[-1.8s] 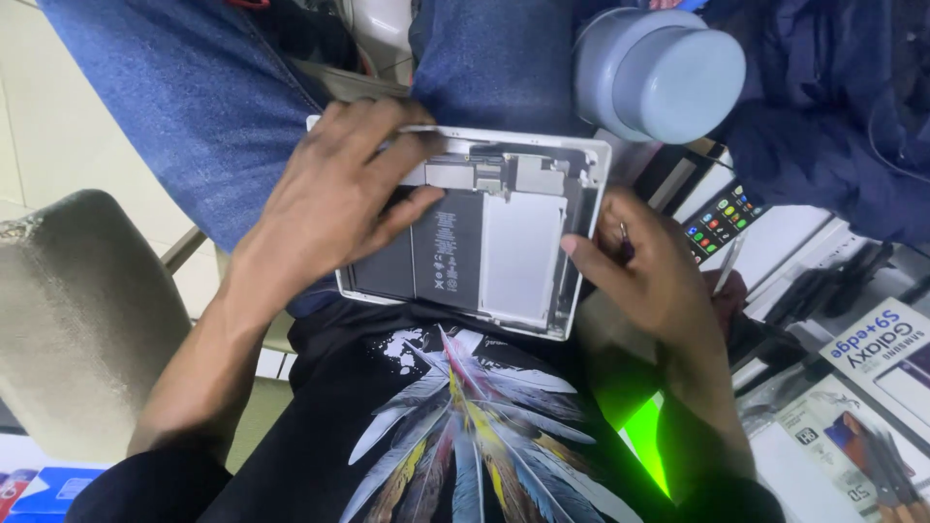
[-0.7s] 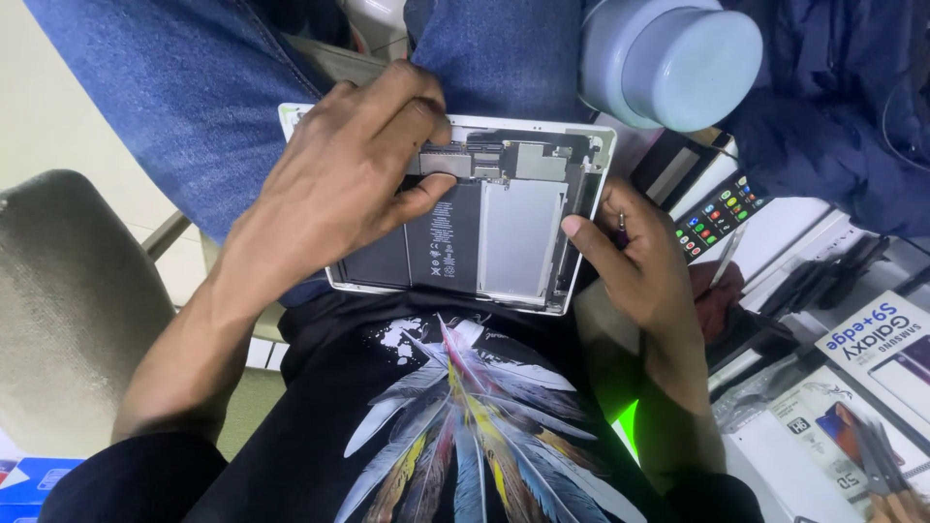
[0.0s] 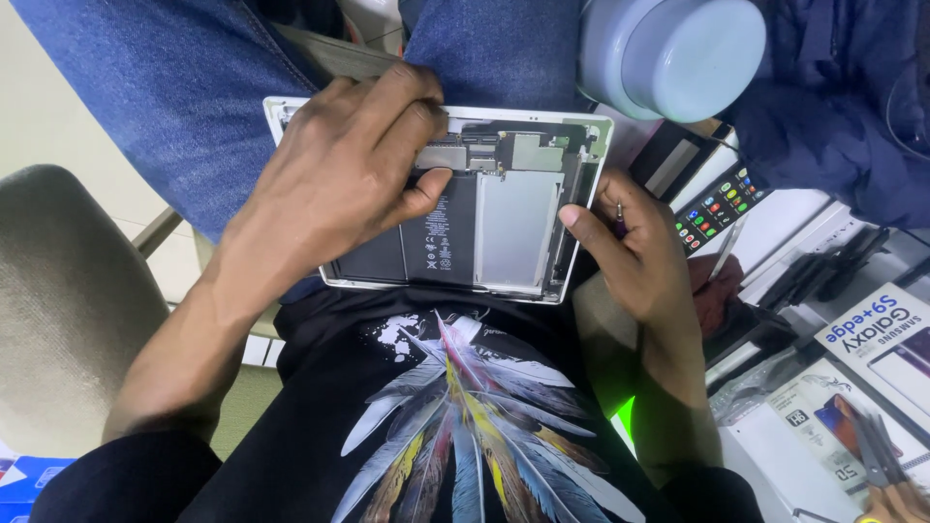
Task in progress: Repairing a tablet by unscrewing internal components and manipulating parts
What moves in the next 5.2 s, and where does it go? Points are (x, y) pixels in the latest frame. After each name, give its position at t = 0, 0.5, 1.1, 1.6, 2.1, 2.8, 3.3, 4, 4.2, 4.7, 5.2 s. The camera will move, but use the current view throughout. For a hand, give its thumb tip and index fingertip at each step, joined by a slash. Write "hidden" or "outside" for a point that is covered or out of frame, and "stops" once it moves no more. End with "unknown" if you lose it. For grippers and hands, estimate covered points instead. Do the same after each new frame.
opened white tablet: (443, 199) (441, 200) (425, 197) (416, 195) (405, 212) (405, 212) (422, 190) (436, 187) stops
purple and black precision screwdriver: (620, 218) (619, 221) (630, 185) (584, 165) (567, 164) (573, 148) (562, 166) (555, 178) (550, 174) stops
left hand: (455, 157)/(429, 129) (452, 160)/(435, 124) (440, 167)/(422, 129) (429, 159)/(423, 116) (410, 155)/(409, 165) (406, 161)/(418, 168) (434, 154)/(417, 121) (434, 156)/(416, 125) stops
right hand: (568, 209)/(558, 194) (565, 212)/(566, 212) (615, 196)/(611, 163) (557, 158)/(576, 147) (541, 159)/(560, 151) (550, 156)/(576, 149) (550, 160)/(551, 138) (530, 164)/(544, 145) (525, 159)/(541, 147) (523, 156)/(537, 143) (524, 160)/(533, 143)

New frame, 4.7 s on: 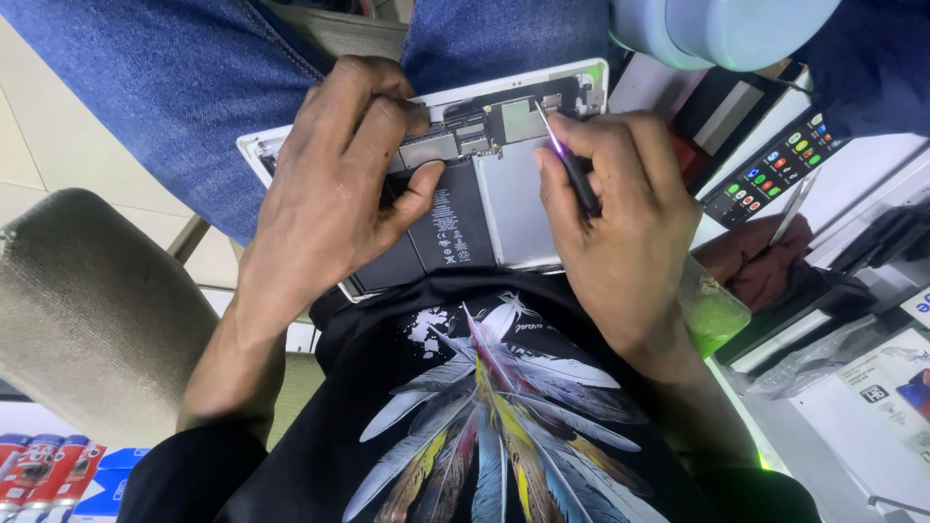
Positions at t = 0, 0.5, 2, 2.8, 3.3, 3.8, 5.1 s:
opened white tablet: (443, 189) (443, 191) (422, 199) (417, 203) (416, 201) (413, 187) (436, 131)
purple and black precision screwdriver: (570, 163) (567, 165) (570, 161) (554, 155) (552, 153) hidden (640, 67)
left hand: (436, 156)/(411, 119) (435, 157)/(413, 122) (417, 164)/(400, 132) (414, 165)/(400, 133) (412, 161)/(397, 137) (429, 156)/(410, 123) (474, 99)/(468, 42)
right hand: (541, 143)/(556, 128) (541, 147)/(551, 128) (554, 138)/(559, 119) (536, 129)/(531, 109) (531, 129)/(526, 103) (534, 127)/(536, 94) (617, 76)/(610, 58)

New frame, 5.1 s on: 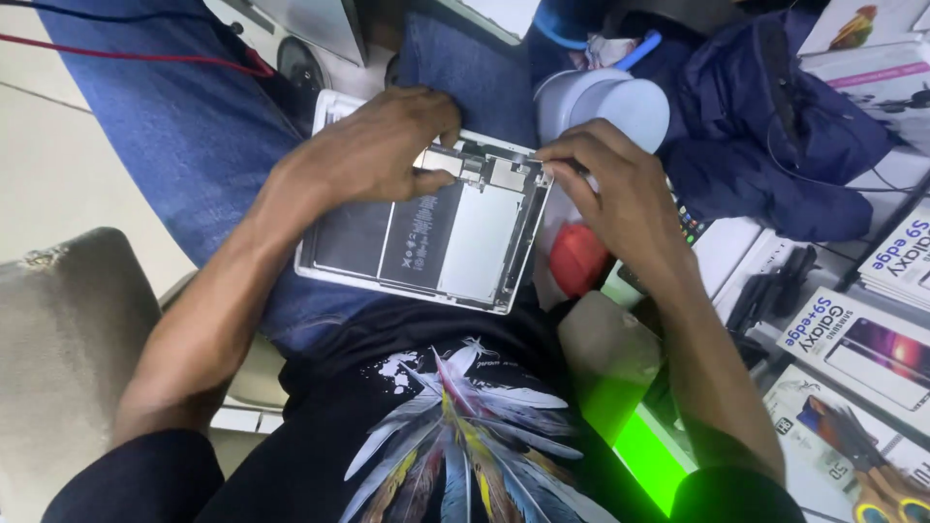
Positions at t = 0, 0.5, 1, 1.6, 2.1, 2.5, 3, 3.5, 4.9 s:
opened white tablet: (423, 206) (414, 191) (415, 184) (413, 187) (413, 186) (411, 187) (410, 186) (410, 187) (403, 230)
purple and black precision screwdriver: (559, 161) hidden hidden hidden hidden hidden hidden hidden (489, 207)
left hand: (452, 185)/(448, 149) (454, 185)/(452, 143) (456, 186)/(454, 143) (455, 187)/(456, 142) (456, 184)/(454, 143) (455, 183)/(453, 142) (456, 183)/(451, 143) (456, 186)/(453, 146) (417, 213)/(369, 208)
right hand: (547, 166)/(541, 156) (532, 145)/(549, 167) (531, 147)/(550, 169) (525, 149)/(546, 166) (520, 153)/(546, 168) (524, 156)/(545, 166) (533, 147)/(548, 169) (526, 153)/(545, 170) (467, 201)/(472, 178)

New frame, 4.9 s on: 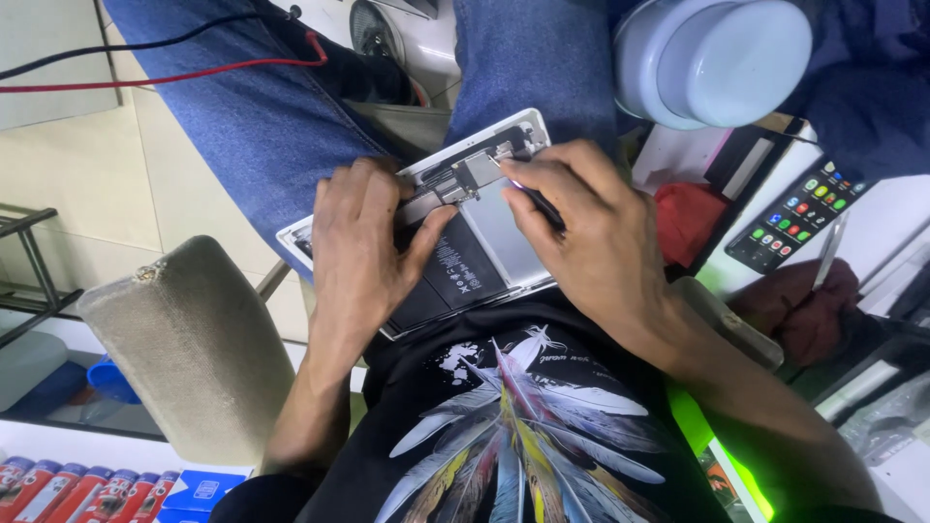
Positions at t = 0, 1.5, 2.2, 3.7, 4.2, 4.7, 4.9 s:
opened white tablet: (439, 225) (450, 227) (453, 226) (451, 224) (458, 220) (460, 215) (466, 230)
purple and black precision screwdriver: (532, 196) (543, 180) (584, 154) hidden hidden hidden (911, 33)
left hand: (453, 205)/(402, 203) (477, 203)/(428, 192) (472, 197)/(421, 187) (464, 178)/(440, 150) (475, 177)/(453, 147) (468, 176)/(457, 146) (467, 192)/(454, 163)
right hand: (506, 189)/(509, 164) (540, 184)/(525, 152) (579, 164)/(586, 135) unknown

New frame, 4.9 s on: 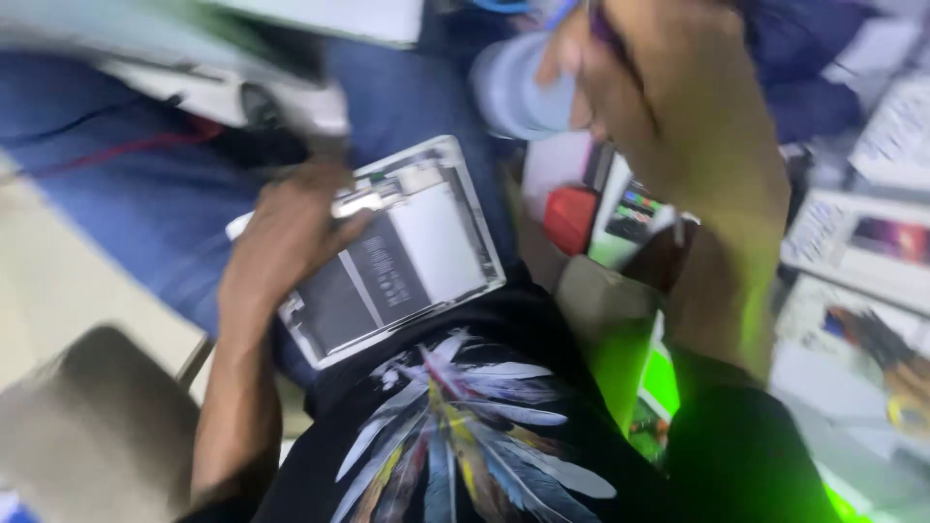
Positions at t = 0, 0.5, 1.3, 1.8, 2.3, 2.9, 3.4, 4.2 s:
opened white tablet: (375, 253) (391, 259) (395, 263) (407, 254) stops
purple and black precision screwdriver: (606, 32) (706, 200) (742, 149) (721, 186) (714, 191) (723, 206) (722, 208) (711, 220)
left hand: (367, 219)/(350, 196) (385, 227)/(367, 207) (390, 231)/(370, 214) (409, 224)/(391, 199) (407, 223)/(390, 196) (407, 223)/(390, 199) (406, 222)/(388, 196) (400, 222)/(381, 202)
right hand: (586, 44)/(564, 32) (704, 193)/(681, 181) (732, 156)/(712, 146) (709, 177)/(709, 147) (707, 189)/(710, 147) (715, 206)/(697, 197) (709, 205)/(701, 193) (702, 221)/(682, 209)

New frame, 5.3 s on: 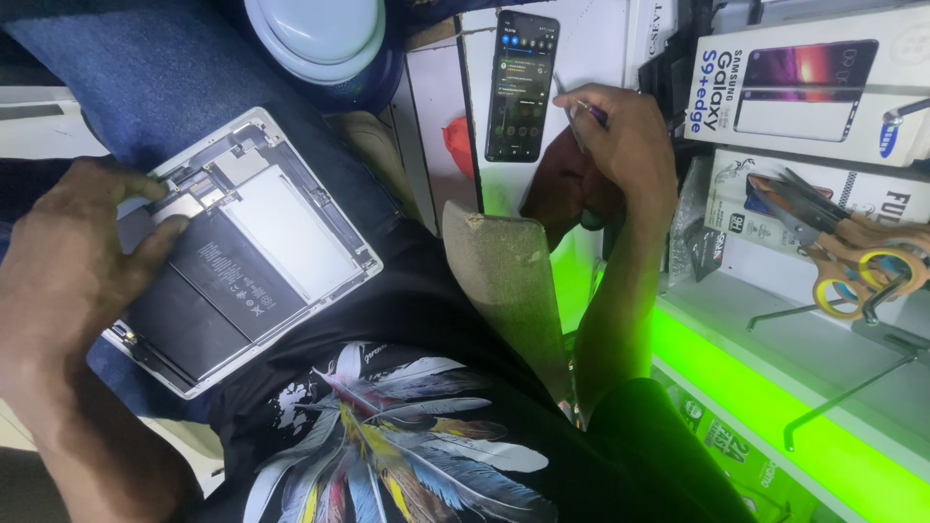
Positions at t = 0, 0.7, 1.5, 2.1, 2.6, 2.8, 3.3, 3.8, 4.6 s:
opened white tablet: (215, 254) (230, 255) (183, 261) (187, 259) (180, 255) (186, 251) (60, 263) (67, 251) (70, 257)
purple and black precision screwdriver: (593, 112) (357, 143) (280, 148) (294, 157) (255, 159) (266, 183) (174, 171) (63, 159) (47, 170)
left hand: (180, 227)/(159, 199) (208, 228)/(177, 195) (149, 232)/(122, 214) (153, 229)/(123, 216) (204, 198)/(137, 156) (244, 178)/(153, 136) (62, 169)/outside outside/(16, 160) outside/(13, 155)
right hand: (575, 108)/(556, 101) (334, 156)/(308, 131) (257, 162)/(233, 133) (268, 186)/(275, 146) (259, 174)/(247, 136) (257, 188)/(252, 170) (159, 173)/(137, 145) (66, 149)/(33, 144) (33, 162)/(18, 157)

